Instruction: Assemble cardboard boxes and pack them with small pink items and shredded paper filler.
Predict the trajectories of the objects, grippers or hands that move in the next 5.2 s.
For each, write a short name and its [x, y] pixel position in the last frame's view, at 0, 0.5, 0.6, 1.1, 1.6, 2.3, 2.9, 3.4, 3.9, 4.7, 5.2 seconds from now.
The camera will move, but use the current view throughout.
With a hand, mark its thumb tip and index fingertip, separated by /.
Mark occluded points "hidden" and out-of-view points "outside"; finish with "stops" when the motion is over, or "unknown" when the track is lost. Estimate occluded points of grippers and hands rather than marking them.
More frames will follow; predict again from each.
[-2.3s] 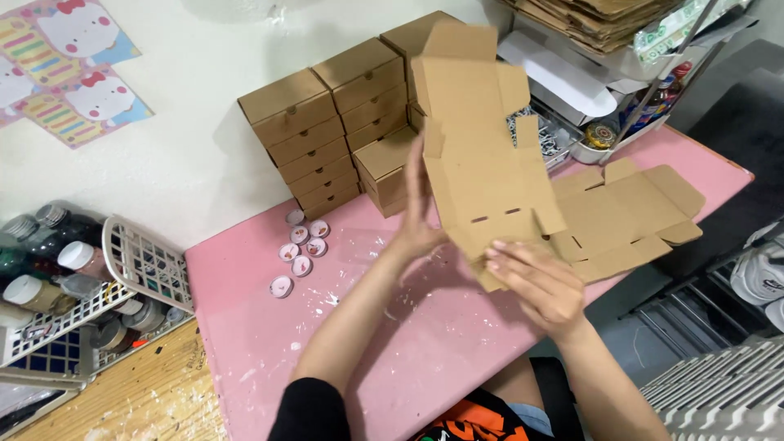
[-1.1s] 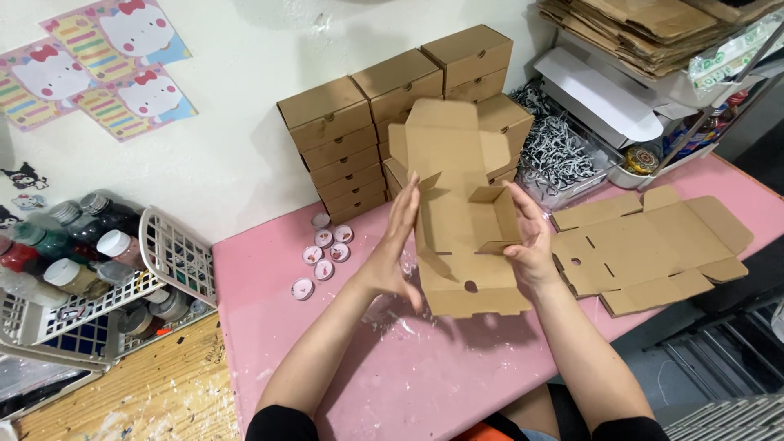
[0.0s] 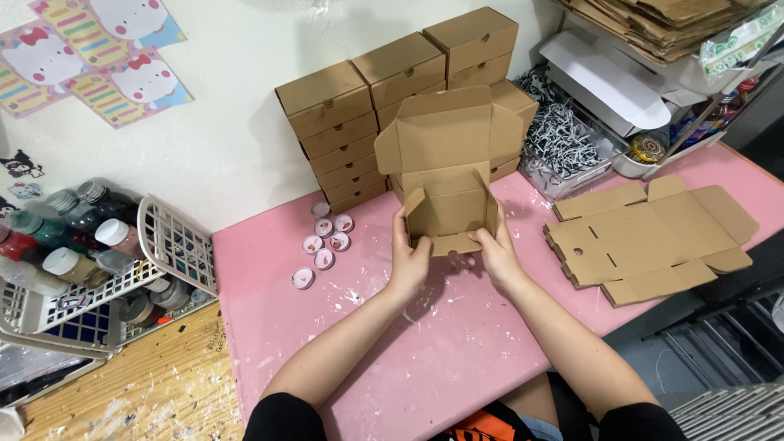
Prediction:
brown cardboard mailer box: [448, 206] [478, 230] [480, 242] [478, 255] [491, 271] stops
bunch of black and white shredded paper: hidden hidden hidden hidden hidden [591, 143] [617, 121] [565, 168] [500, 281] [458, 298] [458, 298]
left hand: [426, 239]/[414, 203] [450, 246]/[442, 214] [453, 248]/[449, 233] [447, 235]/[432, 229] [454, 245]/[417, 218] [571, 182]/[570, 152] [581, 133]/[596, 110] [535, 171]/[544, 155] [472, 286]/[481, 270] [422, 274]/[426, 245] [392, 265]/[401, 247]
right hand: [473, 233]/[482, 197] [505, 210]/[503, 195] [501, 220]/[500, 204] [496, 229]/[506, 211] [544, 204]/[570, 188] [596, 149]/[596, 134] [580, 165]/[583, 130] [589, 148]/[579, 127] [522, 284]/[512, 267] [512, 273]/[490, 260] [424, 258]/[417, 242]

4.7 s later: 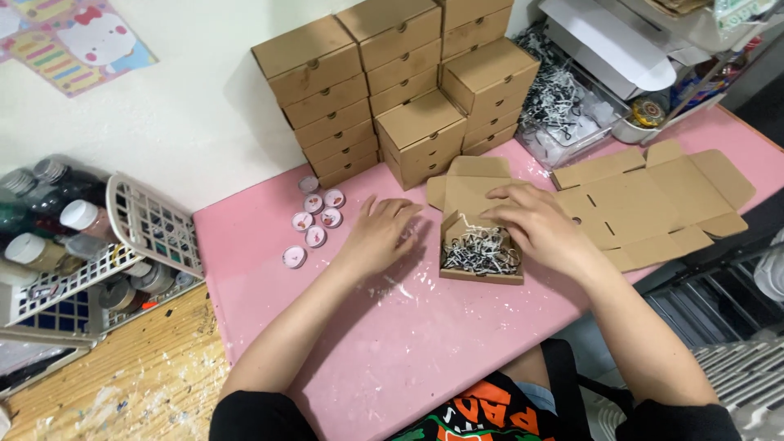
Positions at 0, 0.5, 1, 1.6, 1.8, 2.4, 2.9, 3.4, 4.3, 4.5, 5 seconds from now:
small clear plastic bag: hidden [403, 227] [384, 228] [383, 243] [377, 240] [314, 154] [308, 182] [369, 231] [439, 196] [463, 211] [490, 241]
small round pink candle: [330, 217] [330, 217] [330, 217] [330, 217] [331, 219] [336, 229] [341, 238] [379, 192] [455, 212] [487, 214] [506, 247]
left hand: [415, 237]/[419, 208] [384, 229]/[394, 210] [376, 225]/[371, 206] [377, 254]/[371, 239] [368, 247]/[362, 236] [307, 165]/[300, 153] [306, 178]/[304, 174] [363, 226]/[364, 218] [418, 188]/[406, 179] [440, 217]/[427, 186] [461, 244]/[454, 228]
right hand: [507, 233]/[484, 221] [417, 220]/[410, 203] [398, 229]/[391, 188] [396, 248]/[390, 233] [392, 249]/[376, 213] [330, 245]/[330, 215] [340, 256]/[322, 229] [383, 202]/[353, 188] [464, 196]/[457, 185] [491, 193]/[489, 180] [507, 234]/[502, 217]

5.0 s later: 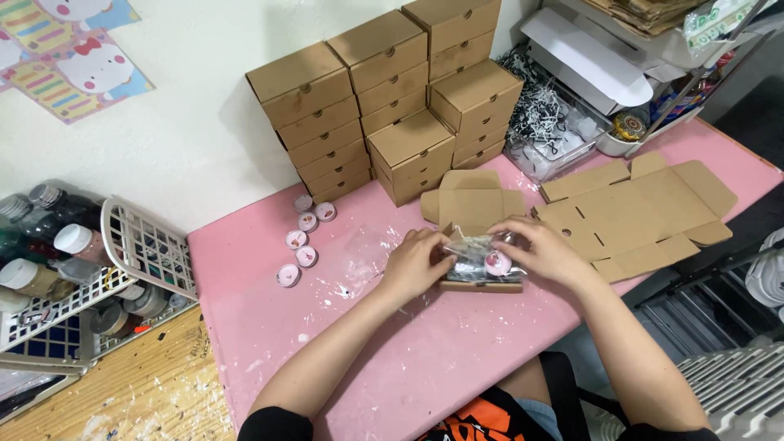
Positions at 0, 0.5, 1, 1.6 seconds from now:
brown cardboard mailer box: [479, 251] [477, 248] [495, 244] [465, 215]
bunch of black and white shredded paper: [475, 266] [475, 266] [491, 257] [458, 225]
small clear plastic bag: [481, 257] [477, 253] [494, 257] [462, 223]
small round pink candle: [497, 262] [488, 258] [503, 260] [472, 225]
left hand: [453, 261]/[446, 246] [462, 290]/[441, 218] [482, 295]/[472, 228] [456, 251]/[404, 201]
right hand: [498, 250]/[491, 234] [485, 263]/[491, 229] [543, 238]/[529, 234] [503, 204]/[503, 213]

